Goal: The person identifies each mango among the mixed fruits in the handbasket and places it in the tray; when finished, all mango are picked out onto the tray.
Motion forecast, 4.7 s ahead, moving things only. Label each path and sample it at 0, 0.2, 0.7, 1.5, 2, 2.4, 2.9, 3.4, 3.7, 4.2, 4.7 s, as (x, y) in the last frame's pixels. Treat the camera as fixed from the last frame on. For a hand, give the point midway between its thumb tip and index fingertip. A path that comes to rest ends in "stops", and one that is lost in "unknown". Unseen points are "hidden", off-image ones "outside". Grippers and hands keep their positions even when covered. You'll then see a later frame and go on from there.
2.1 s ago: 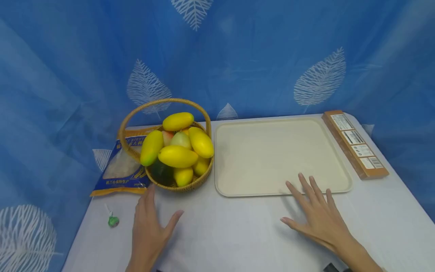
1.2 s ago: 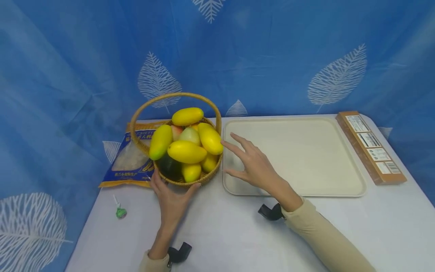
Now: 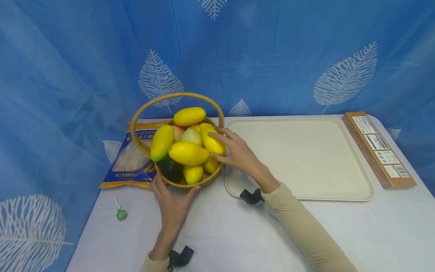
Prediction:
yellow mango: (212, 139) (211, 138) (223, 123) (248, 117) (247, 129) (245, 132) (245, 132) (238, 134) stops
right hand: (211, 144) (211, 145) (224, 138) (246, 123) (244, 134) (242, 137) (242, 134) (239, 131) (221, 138) (196, 160) (194, 167)

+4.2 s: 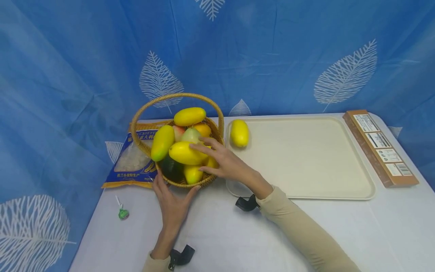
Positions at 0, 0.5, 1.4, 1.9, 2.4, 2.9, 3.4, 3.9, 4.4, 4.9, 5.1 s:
yellow mango: (188, 153) (190, 151) (230, 114) (258, 117) (258, 131) (259, 131) (260, 129) (264, 129) stops
right hand: (196, 160) (194, 167) (232, 127) (258, 120) (258, 130) (257, 130) (258, 126) (220, 145) (197, 168) (189, 180) (189, 180)

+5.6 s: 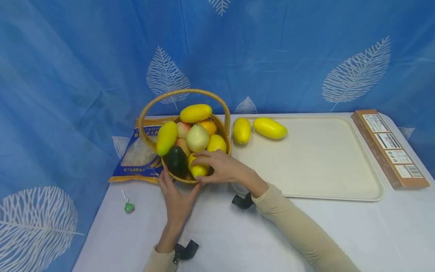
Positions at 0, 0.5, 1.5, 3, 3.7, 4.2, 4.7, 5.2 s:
yellow mango: (198, 165) (201, 156) (282, 102) (294, 129) stops
yellow mango: (217, 146) (217, 146) (217, 146) (217, 146) (217, 146) (217, 146) (215, 153) (214, 154)
right hand: (195, 174) (204, 164) (287, 113) (300, 130) (273, 126) (219, 152) (211, 158) (210, 160)

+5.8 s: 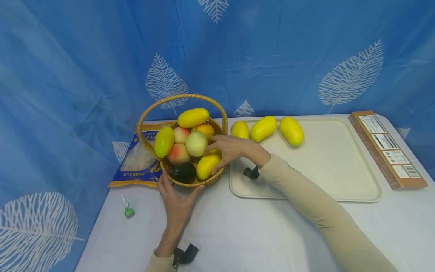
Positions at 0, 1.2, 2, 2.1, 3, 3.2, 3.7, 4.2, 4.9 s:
yellow mango: (209, 165) (208, 162) (242, 146) (248, 151) (251, 168) (251, 168) (239, 166) stops
right hand: (210, 166) (208, 162) (242, 144) (247, 148) (248, 165) (249, 166) (242, 156) (203, 152) (169, 145)

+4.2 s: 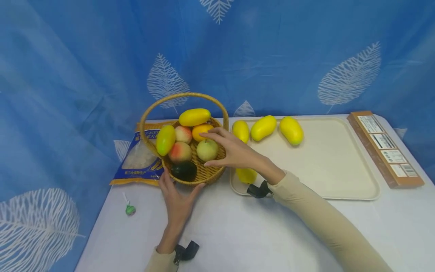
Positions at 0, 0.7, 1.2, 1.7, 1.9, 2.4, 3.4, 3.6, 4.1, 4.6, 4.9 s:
yellow-green mango: (166, 141) (166, 141) (165, 141) (167, 141) (168, 140) (192, 136) (265, 156) (266, 156) (266, 156) (270, 156) (272, 157)
right hand: (204, 150) (170, 144) (160, 145) (163, 146) (166, 146) (196, 148) (268, 162) (268, 164) (271, 164) (273, 163) (274, 162)

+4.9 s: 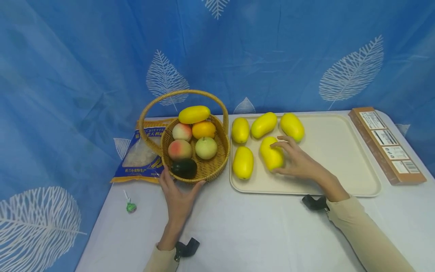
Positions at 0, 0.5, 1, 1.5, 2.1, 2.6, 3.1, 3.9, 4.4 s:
yellow mango: (194, 115) (194, 115) (194, 115) (194, 115) (189, 115) (189, 117) (184, 122) (250, 129) (295, 152)
right hand: (274, 160) (247, 148) (202, 134) (187, 124) (186, 118) (186, 116) (183, 123) (252, 134) (300, 155)

